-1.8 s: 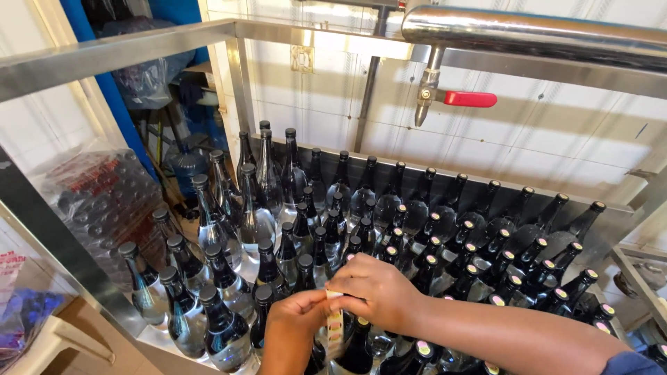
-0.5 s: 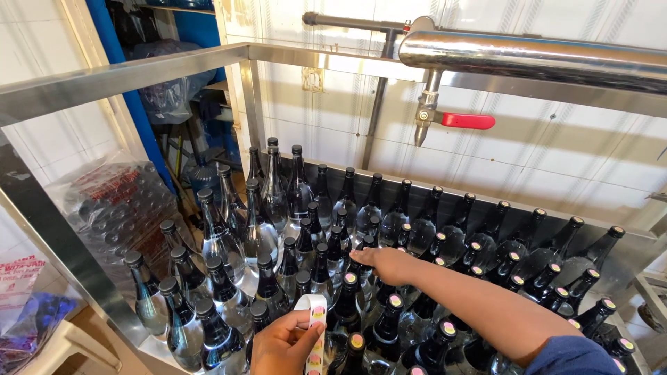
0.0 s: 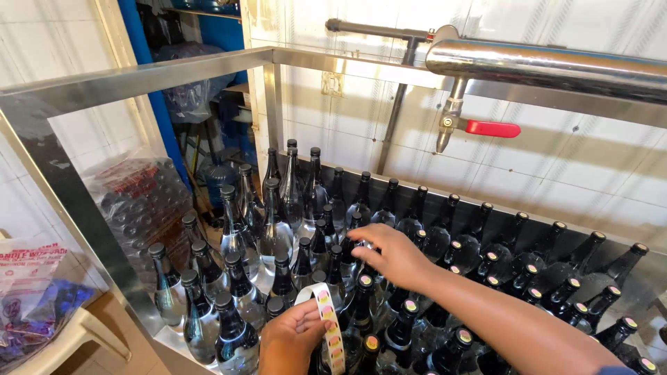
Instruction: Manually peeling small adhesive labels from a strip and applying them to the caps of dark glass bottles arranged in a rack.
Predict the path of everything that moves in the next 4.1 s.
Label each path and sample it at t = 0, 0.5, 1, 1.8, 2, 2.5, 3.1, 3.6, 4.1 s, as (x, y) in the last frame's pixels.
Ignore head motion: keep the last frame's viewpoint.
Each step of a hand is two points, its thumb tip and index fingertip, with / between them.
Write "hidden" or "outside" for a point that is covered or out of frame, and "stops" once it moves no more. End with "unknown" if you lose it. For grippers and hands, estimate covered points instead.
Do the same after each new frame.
white label backing strip: (330, 325) (328, 328) (329, 305) (319, 319) (318, 317) (315, 327) (320, 312) (314, 302) (315, 294)
round pink and yellow sticker: (323, 297) (333, 307) (330, 301) (362, 263) (367, 256) (380, 241) stops
round pink and yellow sticker: (327, 311) hidden hidden (309, 290) (319, 291) (323, 299) hidden hidden (344, 248)
left hand: (329, 323)/(326, 300) (323, 313)/(331, 302) (317, 314)/(323, 325) (308, 298)/(320, 310) (318, 303)/(323, 308) (318, 306)/(323, 306) (326, 309)/(321, 305) (315, 307)/(300, 288) (316, 308)/(303, 289)
right hand: (355, 256)/(350, 236) (329, 294)/(325, 302) (334, 289)/(327, 295) (404, 256)/(375, 236) (404, 259)/(377, 236) (322, 312)/(309, 293) (330, 279)/(323, 292) (326, 302)/(315, 281) (350, 237)/(343, 244)

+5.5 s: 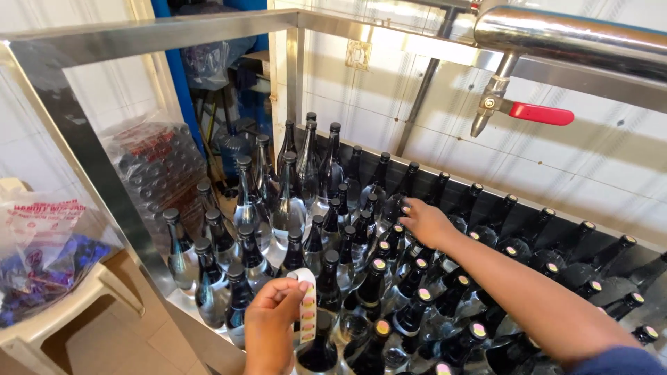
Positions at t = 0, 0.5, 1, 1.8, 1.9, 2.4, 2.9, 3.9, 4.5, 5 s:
white label backing strip: (307, 306) (288, 312) (252, 286) (276, 285) (277, 287) (278, 289) (276, 289) (274, 275) (259, 263) (255, 287)
round pink and yellow sticker: (307, 285) (292, 276) (255, 280) hidden hidden hidden hidden hidden hidden hidden
round pink and yellow sticker: hidden hidden hidden hidden hidden hidden hidden (270, 267) (301, 198) hidden
left hand: (304, 285)/(304, 286) (294, 299)/(294, 277) (248, 290)/(260, 283) (277, 289)/(277, 281) (278, 291)/(278, 282) (278, 289)/(280, 283) (278, 286)/(279, 282) (276, 277)/(272, 274) (266, 279)/(266, 274) (255, 278)/(256, 274)
right hand: (401, 222)/(406, 204) (279, 285)/(274, 267) (257, 276)/(241, 272) (425, 178)/(413, 157) (426, 178)/(413, 157) (426, 179)/(412, 156) (428, 182)/(410, 161) (270, 280)/(265, 269) (313, 198)/(301, 198) (401, 168)/(388, 147)

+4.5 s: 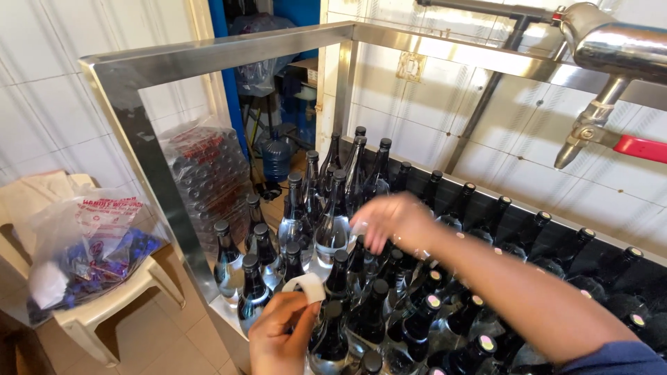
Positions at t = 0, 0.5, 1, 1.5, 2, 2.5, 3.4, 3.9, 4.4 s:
white label backing strip: (308, 289) (300, 309) (306, 315) (300, 290) (314, 296) (308, 311) (305, 315) (294, 316) (315, 298)
round pink and yellow sticker: (360, 228) hidden hidden hidden (474, 183) (474, 183) (474, 183) hidden hidden
round pink and yellow sticker: hidden hidden hidden (302, 283) (319, 290) hidden hidden (439, 175) (439, 175)
round pink and yellow sticker: hidden hidden hidden (304, 301) (307, 299) (310, 297) (307, 312) (294, 300) (317, 297)
left hand: (315, 306)/(315, 300) (301, 300)/(302, 294) (306, 303)/(310, 300) (313, 307)/(307, 290) (317, 306)/(315, 295) (313, 312)/(310, 297) (312, 326)/(306, 315) (297, 320)/(295, 305) (312, 308)/(312, 294)
right hand: (367, 223)/(354, 222) (454, 189)/(441, 166) (459, 193)/(437, 166) (419, 170)/(424, 172) (314, 301)/(306, 289) (378, 161)/(374, 162) (421, 182)/(409, 157) (416, 171)/(418, 174) (313, 313)/(304, 292)

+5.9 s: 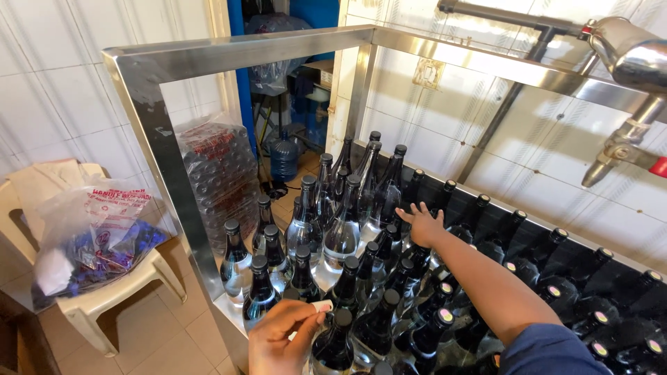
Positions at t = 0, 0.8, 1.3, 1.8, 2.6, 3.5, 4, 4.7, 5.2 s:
white label backing strip: (321, 308) (321, 319) (320, 302) (313, 302) (320, 301) outside outside hidden hidden
round pink and yellow sticker: (324, 307) (327, 318) (373, 238) (431, 227) (429, 227) hidden hidden hidden hidden
left hand: (322, 316)/(325, 304) (330, 325)/(330, 317) (325, 324)/(325, 311) (316, 320)/(320, 315) (323, 322)/(327, 317) outside outside unknown
right hand: (420, 233)/(396, 209) (332, 324)/(327, 317) (377, 233)/(380, 240) (428, 225)/(427, 224) (427, 224)/(431, 224) outside outside unknown

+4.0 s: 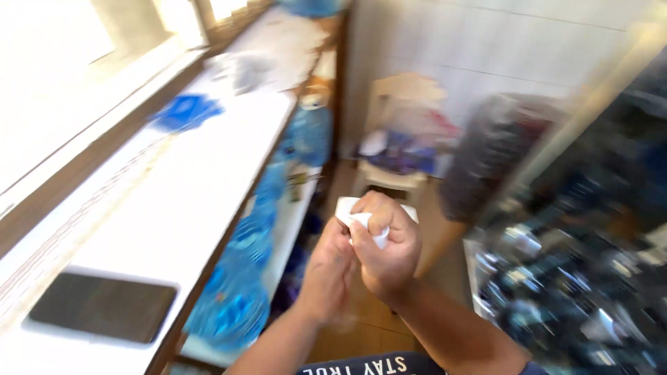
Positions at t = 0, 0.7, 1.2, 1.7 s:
white label backing strip: (365, 221) outside hidden hidden
left hand: (336, 238)/(367, 230) outside outside outside
right hand: (351, 227)/(368, 236) outside/(187, 357) outside outside

